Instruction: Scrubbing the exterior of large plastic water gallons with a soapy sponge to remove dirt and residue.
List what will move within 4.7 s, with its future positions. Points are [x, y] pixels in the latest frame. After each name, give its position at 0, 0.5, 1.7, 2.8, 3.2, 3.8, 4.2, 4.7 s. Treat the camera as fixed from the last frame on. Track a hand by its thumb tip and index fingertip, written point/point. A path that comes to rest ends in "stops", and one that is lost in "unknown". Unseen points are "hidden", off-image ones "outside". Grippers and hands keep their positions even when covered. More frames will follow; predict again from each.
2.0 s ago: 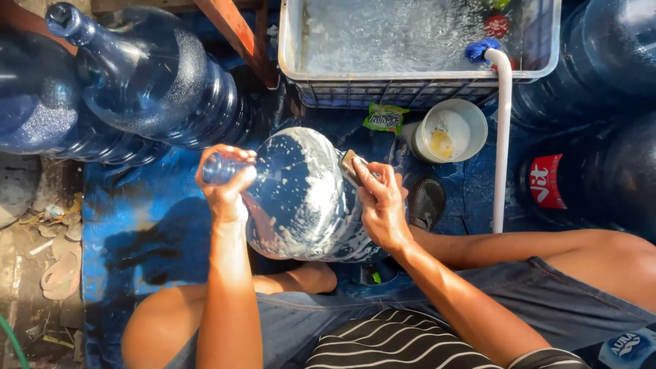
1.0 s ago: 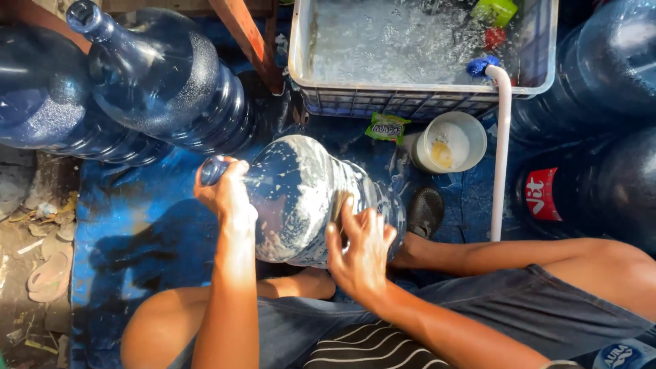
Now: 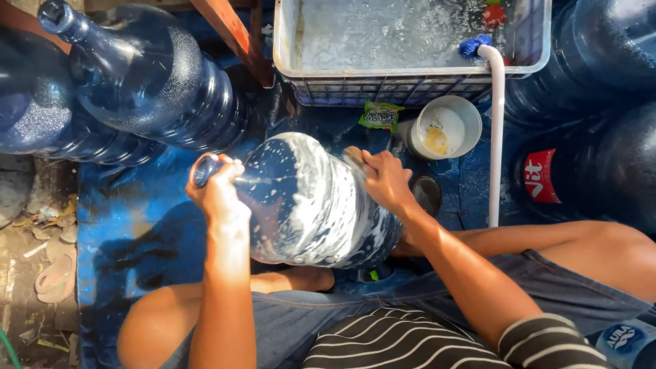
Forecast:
soapy blue water gallon: [304, 202] [297, 200] [288, 183] [290, 197] [293, 202] [296, 176] [295, 180] [290, 173]
small brown sponge: [356, 159] [439, 115] [360, 154] [374, 174] [381, 195] [365, 197] [354, 143] [347, 190]
left hand: [240, 167]/[213, 158] [230, 215]/[203, 190] [224, 167]/[196, 156] [220, 168]/[194, 158] [224, 167]/[198, 163] [211, 153]/[188, 162] [224, 155]/[199, 154] [201, 159]/[181, 165]
right hand: [366, 167]/[360, 156] [445, 127]/[445, 117] [367, 181]/[350, 153] [372, 187]/[365, 166] [382, 208]/[385, 185] [359, 209]/[368, 182] [360, 160]/[353, 144] [361, 198]/[351, 181]

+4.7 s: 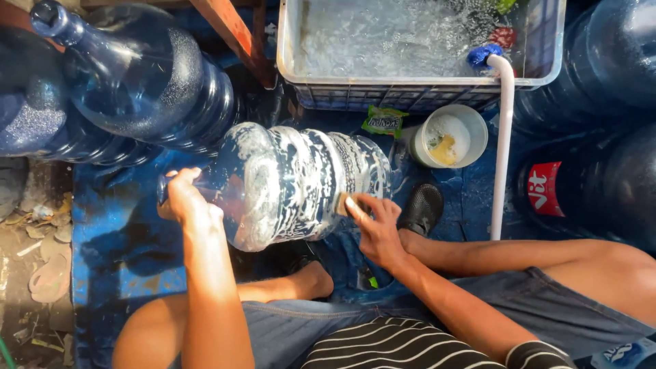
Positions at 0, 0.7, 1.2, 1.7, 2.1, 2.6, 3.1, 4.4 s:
soapy blue water gallon: [288, 186] [286, 196] [288, 198] [288, 188] [287, 183] [278, 192] [279, 196] [289, 194]
small brown sponge: [346, 205] [340, 195] [378, 187] [431, 136] [416, 141] [351, 164] [347, 181] [353, 147]
left hand: [197, 172]/[176, 178] [202, 177]/[179, 178] [205, 181]/[182, 174] [217, 198]/[185, 168] [191, 167]/[170, 173] [192, 172]/[170, 177] [200, 176]/[176, 174] [229, 195]/[200, 179]
right hand: [361, 213]/[350, 195] [358, 206]/[340, 190] [386, 206]/[369, 189] [430, 140]/[440, 140] [431, 151]/[425, 135] [363, 188]/[358, 161] [355, 203]/[345, 179] [358, 157]/[356, 146]

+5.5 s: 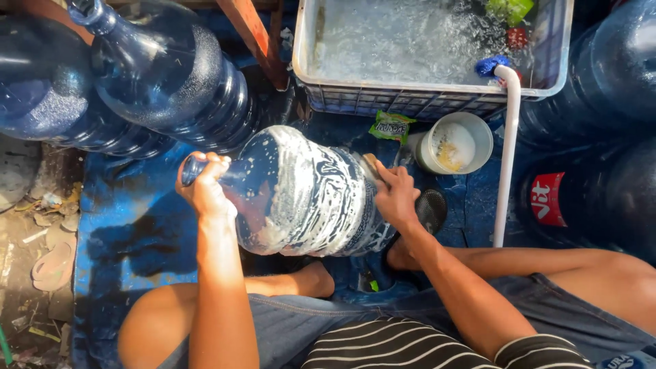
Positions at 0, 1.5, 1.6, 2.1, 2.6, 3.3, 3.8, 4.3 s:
small brown sponge: [372, 166] [394, 193] [390, 208] [385, 162] [378, 160] [388, 185] [390, 184] [387, 177]
left hand: [230, 163]/[207, 157] [210, 159]/[185, 165] [208, 162]/[186, 167] [211, 159]/[183, 166] [219, 163]/[197, 161] [227, 169]/[204, 163] [206, 156]/[185, 175] [202, 170]/[194, 172]
right hand: [382, 181]/[378, 160] [387, 209]/[395, 184] [382, 222]/[393, 201] [383, 180]/[378, 161] [388, 174]/[378, 161] [394, 199]/[389, 180] [388, 206]/[390, 182] [381, 198]/[386, 174]

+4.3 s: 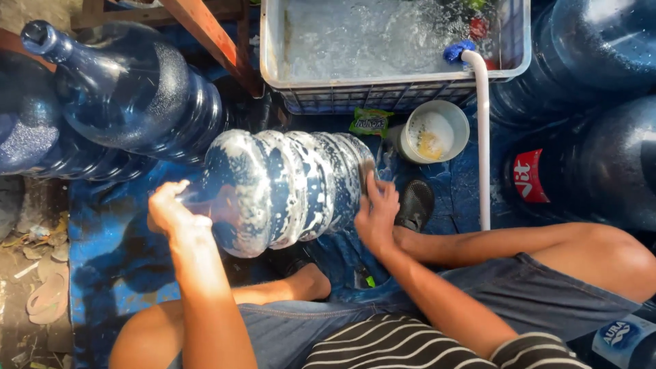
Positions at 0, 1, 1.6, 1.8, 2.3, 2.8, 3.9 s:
soapy blue water gallon: [276, 192] [271, 192] [282, 172] [281, 178] [282, 189] stops
small brown sponge: [367, 175] [358, 151] [376, 159] [373, 153] [371, 167] [374, 198] [358, 199]
left hand: [179, 188]/[171, 191] [172, 191]/[165, 194] [210, 182]/[186, 173] [204, 176]/[182, 170] [184, 187]/[182, 196] [192, 181]/[190, 193] [194, 183]/[181, 188]
right hand: [363, 197]/[366, 173] [355, 178]/[355, 161] [376, 174]/[380, 160] [373, 173]/[377, 154] [370, 173]/[367, 153] [363, 208]/[371, 189] [377, 215]/[353, 194]

